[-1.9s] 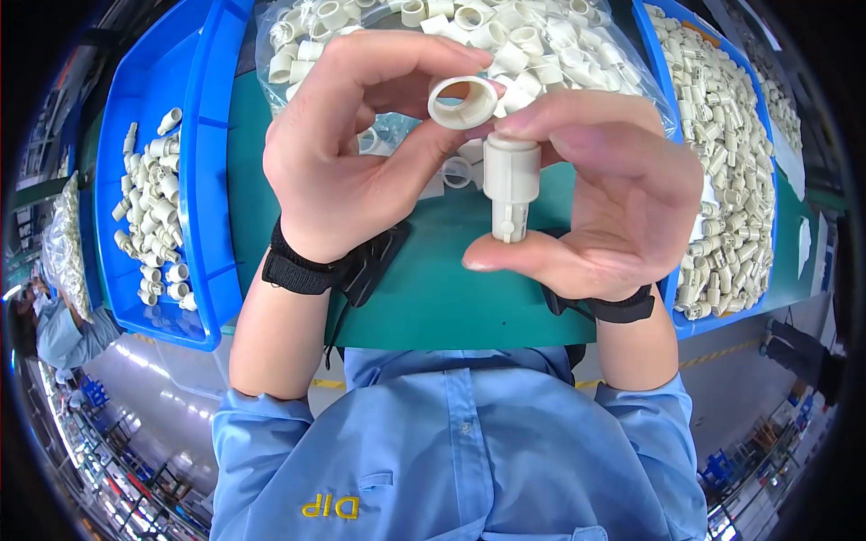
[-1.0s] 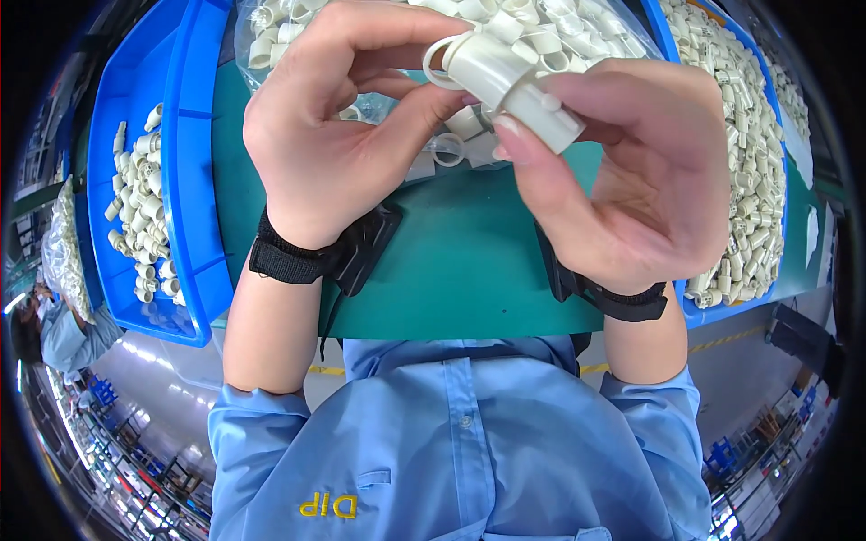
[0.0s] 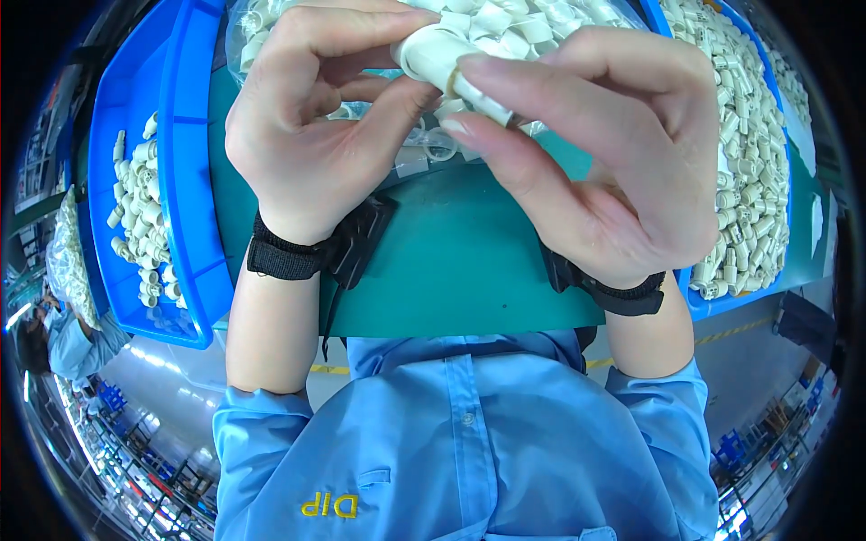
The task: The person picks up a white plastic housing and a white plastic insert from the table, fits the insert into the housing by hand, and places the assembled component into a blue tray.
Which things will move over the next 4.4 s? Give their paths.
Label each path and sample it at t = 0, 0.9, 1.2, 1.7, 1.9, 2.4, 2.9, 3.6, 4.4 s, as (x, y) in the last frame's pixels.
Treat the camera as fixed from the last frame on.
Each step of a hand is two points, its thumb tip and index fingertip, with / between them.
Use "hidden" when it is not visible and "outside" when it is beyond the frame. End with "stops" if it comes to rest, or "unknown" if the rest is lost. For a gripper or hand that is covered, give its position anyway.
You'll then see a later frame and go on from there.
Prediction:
white plastic ring housing: (421, 51) (407, 98) (411, 100) (428, 104) (433, 103) (444, 93) (461, 95) (452, 99) (459, 97)
white plastic cylindrical insert: (460, 73) (428, 171) (428, 178) (441, 166) (448, 158) (492, 134) (489, 140) (491, 138) (480, 132)
left hand: (427, 74)/(385, 16) (453, 140)/(378, 43) (450, 139)/(382, 31) (454, 128)/(403, 45) (445, 128)/(387, 49) (464, 125)/(394, 37) (478, 145)/(429, 57) (470, 143)/(418, 50) (474, 133)/(448, 41)
right hand: (465, 146)/(485, 95) (447, 243)/(438, 259) (448, 232)/(440, 249) (444, 235)/(455, 240) (455, 249)/(448, 240) (466, 244)/(535, 121) (465, 200)/(541, 99) (485, 153)/(519, 84) (468, 167)/(475, 108)

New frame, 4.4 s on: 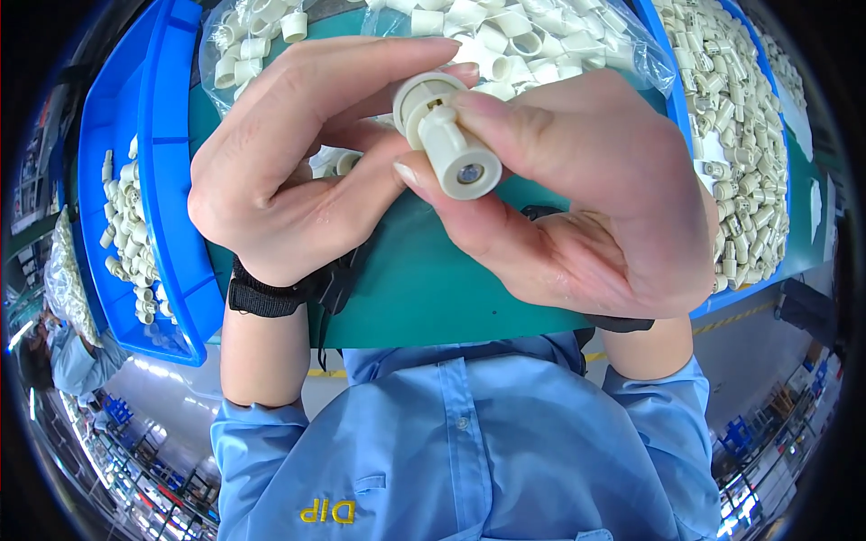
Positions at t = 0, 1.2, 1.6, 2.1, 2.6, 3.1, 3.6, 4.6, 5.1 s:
white plastic ring housing: (426, 101) (425, 104) (441, 121) (441, 129) (161, 258) (111, 130) stops
white plastic cylindrical insert: (448, 138) (432, 137) (457, 137) (496, 146) (180, 222) (111, 132) stops
white plastic ring housing: hidden hidden hidden hidden hidden hidden (305, 34) (361, 87) (378, 78)
white plastic cylindrical insert: hidden hidden hidden hidden hidden (712, 162) (738, 244) (419, 114) (399, 141)
left hand: (443, 140)/(408, 43) (425, 146)/(401, 65) (430, 138)/(424, 72) (444, 153)/(432, 71) (162, 296)/(117, 265) (244, 218)/(218, 175) (309, 43)/(301, 30) (389, 112)/(374, 42) (390, 112)/(410, 28)
right hand: (440, 175)/(439, 114) (564, 138)/(436, 90) (444, 189)/(402, 82) (613, 213)/(383, 104) (494, 302)/(426, 220) (718, 173)/(717, 153) (728, 236)/(756, 225) (419, 162)/(435, 97) (397, 189)/(395, 133)

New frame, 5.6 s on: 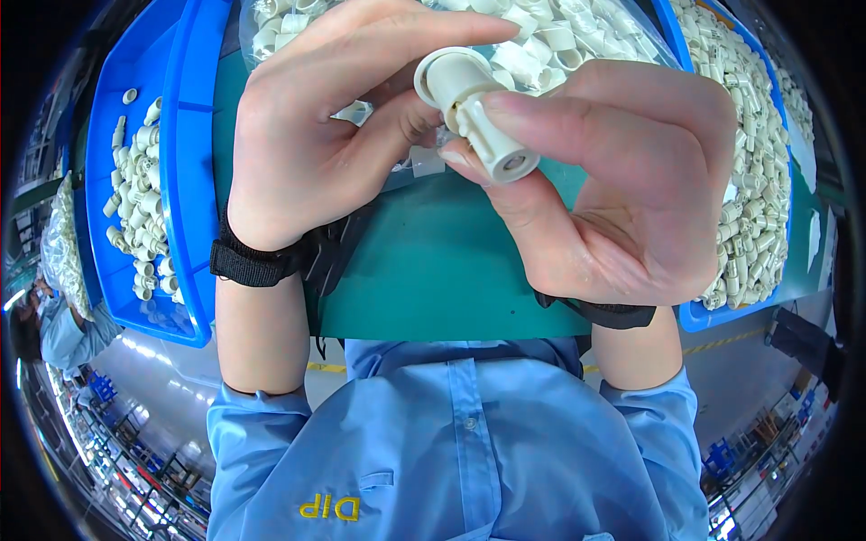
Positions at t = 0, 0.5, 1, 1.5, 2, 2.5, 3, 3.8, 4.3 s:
white plastic ring housing: (449, 77) (447, 79) (455, 74) (452, 75) (455, 78) (442, 69) (468, 108) (468, 108) (454, 95)
white plastic cylindrical insert: (483, 122) (464, 124) (476, 115) (486, 102) (492, 113) (428, 84) (466, 110) (484, 117) (491, 95)
left hand: (447, 100)/(474, 31) (442, 99)/(484, 35) (436, 102)/(499, 42) (435, 101)/(480, 37) (447, 120)/(436, 38) (439, 132)/(411, 36) (431, 147)/(405, 51) (429, 114)/(441, 81) (455, 116)/(483, 52)
right hand: (480, 167)/(501, 115) (470, 131)/(472, 91) (456, 152)/(452, 71) (454, 131)/(472, 44) (481, 162)/(498, 61) (465, 167)/(465, 65) (449, 162)/(438, 72) (482, 145)/(436, 86) (578, 84)/(404, 87)

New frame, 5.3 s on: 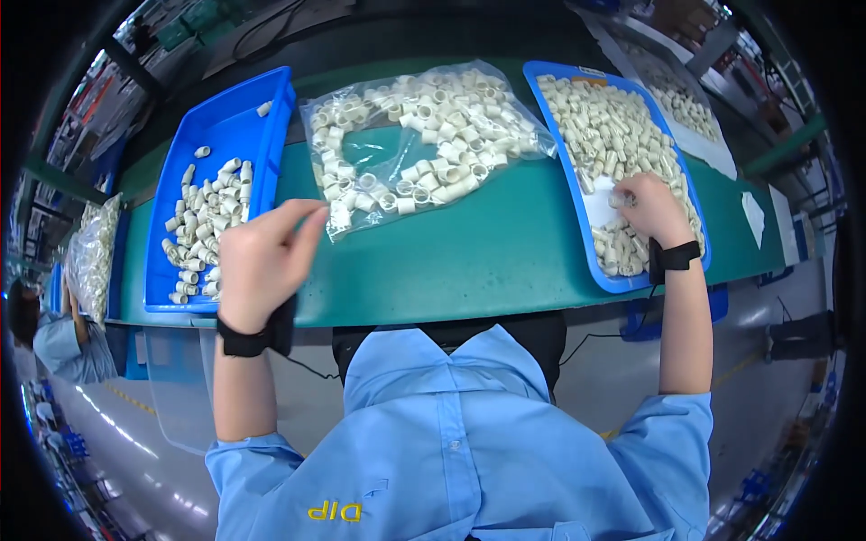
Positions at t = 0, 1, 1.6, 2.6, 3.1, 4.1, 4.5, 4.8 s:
white plastic ring housing: hidden (395, 114) (412, 151) (413, 148) (415, 150) (413, 146) (422, 152) (430, 157)
white plastic cylindrical insert: (620, 199) (430, 128) (447, 144) (428, 149) (434, 150) (420, 157) (426, 168) (435, 169)
left hand: (314, 211)/(311, 201) (388, 145)/(393, 125) (402, 159)/(412, 123) (388, 157)/(411, 128) (400, 159)/(414, 134) (417, 158)/(409, 127) (417, 165)/(411, 131) (431, 177)/(429, 144)
right hand: (628, 204)/(623, 192) (426, 137)/(420, 120) (443, 168)/(460, 133) (427, 173)/(437, 139) (432, 171)/(445, 140) (430, 190)/(447, 141) (438, 203)/(434, 141) (422, 201)/(423, 146)

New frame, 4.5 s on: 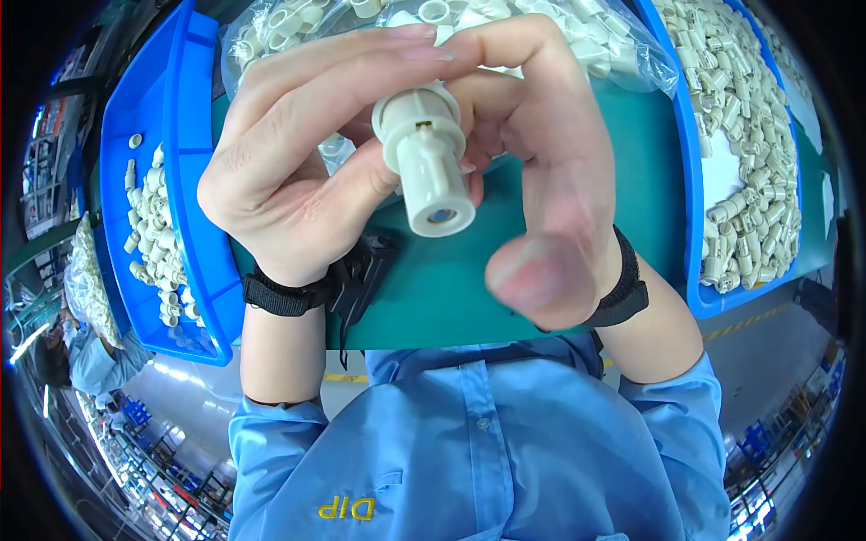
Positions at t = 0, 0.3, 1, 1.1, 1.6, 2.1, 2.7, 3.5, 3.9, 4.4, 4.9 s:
white plastic ring housing: (414, 111) (434, 128) (444, 134) (443, 128) (433, 92) (426, 93) (124, 224) (140, 140) stops
white plastic cylindrical insert: (429, 165) (450, 177) (459, 166) (457, 155) (475, 86) (445, 91) (124, 201) (136, 153) stops
white plastic ring housing: hidden hidden hidden hidden hidden hidden hidden (413, 78) (355, 64) (339, 44) (374, 60)
white plastic cylindrical insert: hidden hidden hidden hidden hidden hidden hidden (727, 119) (355, 110) (421, 64) (390, 83)
left hand: (410, 121)/(380, 49) (446, 155)/(432, 78) (453, 200)/(434, 79) (458, 180)/(434, 70) (411, 134)/(384, 65) (423, 115)/(411, 58) (131, 245)/(111, 220) (411, 88)/(424, 72) (367, 77)/(361, 46) (362, 63)/(333, 2) (380, 88)/(352, 21)
right hand: (466, 318)/(443, 66) (421, 329)/(417, 82) (430, 274)/(418, 103) (436, 255)/(420, 102) (496, 88)/(409, 129) (450, 114)/(387, 93) unknown

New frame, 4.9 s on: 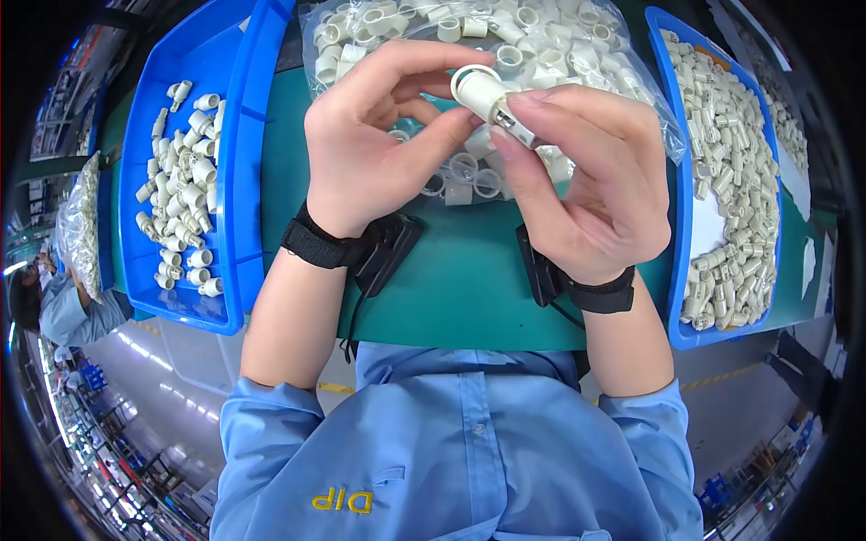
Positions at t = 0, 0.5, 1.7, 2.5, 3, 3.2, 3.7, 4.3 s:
white plastic ring housing: (474, 85) (463, 91) (472, 106) (487, 122) (485, 124) (480, 126) (487, 146) (488, 136)
white plastic cylindrical insert: (502, 111) (493, 119) (481, 134) (507, 137) (499, 135) (504, 137) (508, 175) (495, 158)
left hand: (469, 109)/(468, 48) (455, 106)/(482, 52) (455, 122)/(503, 72) (467, 134)/(511, 95) (475, 141)/(516, 98) (476, 137)/(502, 97) (478, 159)/(496, 111) (472, 147)/(494, 105)
right hand: (505, 131)/(528, 99) (488, 145)/(507, 103) (466, 154)/(482, 119) (487, 151)/(515, 127) (501, 172)/(522, 109) (489, 166)/(504, 103) (484, 210)/(481, 133) (468, 194)/(482, 129)

